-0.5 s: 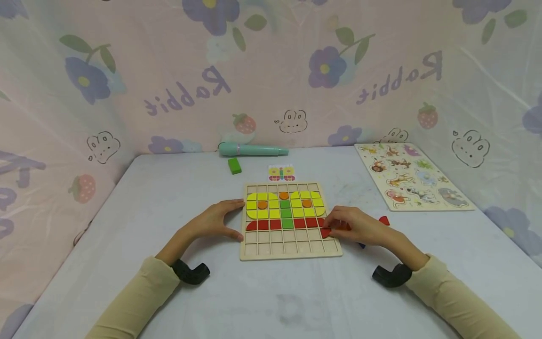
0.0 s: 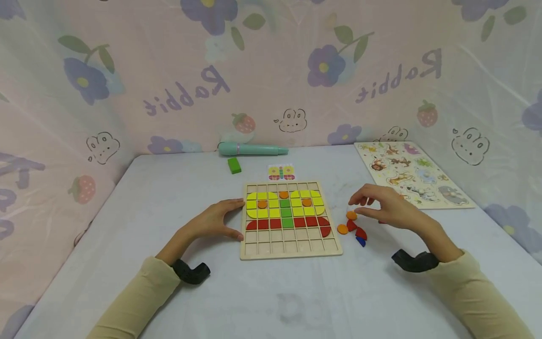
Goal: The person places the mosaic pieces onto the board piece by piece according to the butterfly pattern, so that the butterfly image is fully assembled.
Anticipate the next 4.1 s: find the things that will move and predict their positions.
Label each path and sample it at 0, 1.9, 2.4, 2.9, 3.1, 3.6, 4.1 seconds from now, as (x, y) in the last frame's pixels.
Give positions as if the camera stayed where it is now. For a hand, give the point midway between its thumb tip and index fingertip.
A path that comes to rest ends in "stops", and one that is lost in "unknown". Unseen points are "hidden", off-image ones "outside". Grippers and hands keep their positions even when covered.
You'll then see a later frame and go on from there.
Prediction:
orange round mosaic piece: (351, 216) (314, 231) stops
red quarter-circle mosaic piece: (351, 226) hidden hidden (351, 225) (350, 224) (324, 221) (303, 232)
right hand: (358, 211) (315, 234) (322, 226) (354, 228) (354, 228) (328, 224) (305, 235)

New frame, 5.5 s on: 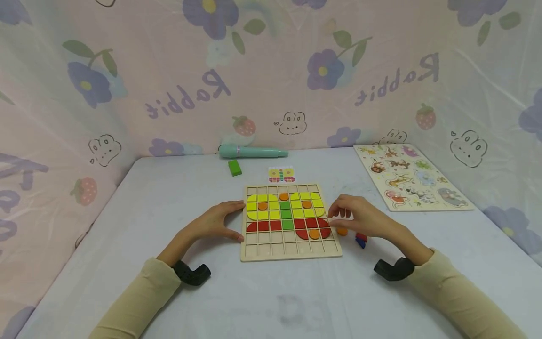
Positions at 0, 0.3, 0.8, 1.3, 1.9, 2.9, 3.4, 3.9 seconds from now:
blue semicircle mosaic piece: (361, 243) (361, 243) (361, 243) (361, 243) (359, 241) (291, 233) stops
right hand: (333, 224) (368, 220) (389, 219) (365, 237) (360, 245) (292, 238) stops

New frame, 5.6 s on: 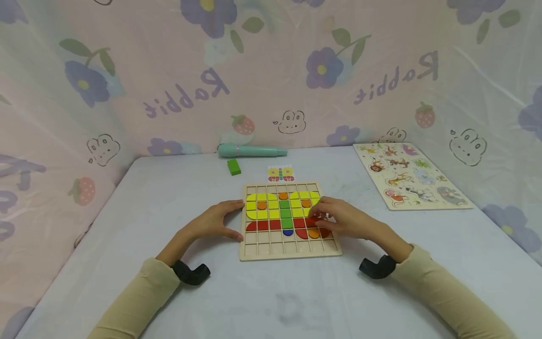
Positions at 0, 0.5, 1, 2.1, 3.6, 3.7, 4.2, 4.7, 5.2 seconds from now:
red quarter-circle mosaic piece: (315, 218) (277, 236) stops
orange round mosaic piece: (341, 229) (341, 229) (341, 229) (341, 229) (263, 236) stops
right hand: (316, 224) (278, 239) (278, 236) (344, 231) (263, 240) (263, 238) (300, 230) (362, 229) (364, 235)

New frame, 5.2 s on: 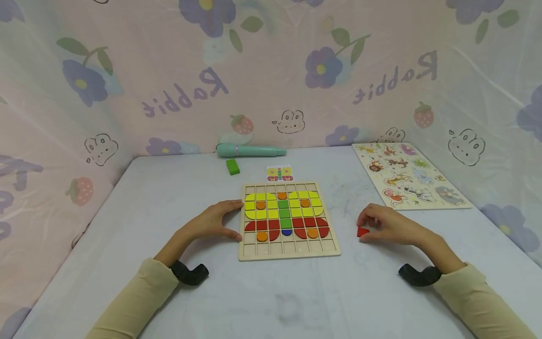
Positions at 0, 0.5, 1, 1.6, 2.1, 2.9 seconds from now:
red quarter-circle mosaic piece: (362, 232) (342, 224) (253, 237) (248, 238) stops
right hand: (363, 235) (342, 227) (254, 239) (247, 241) stops

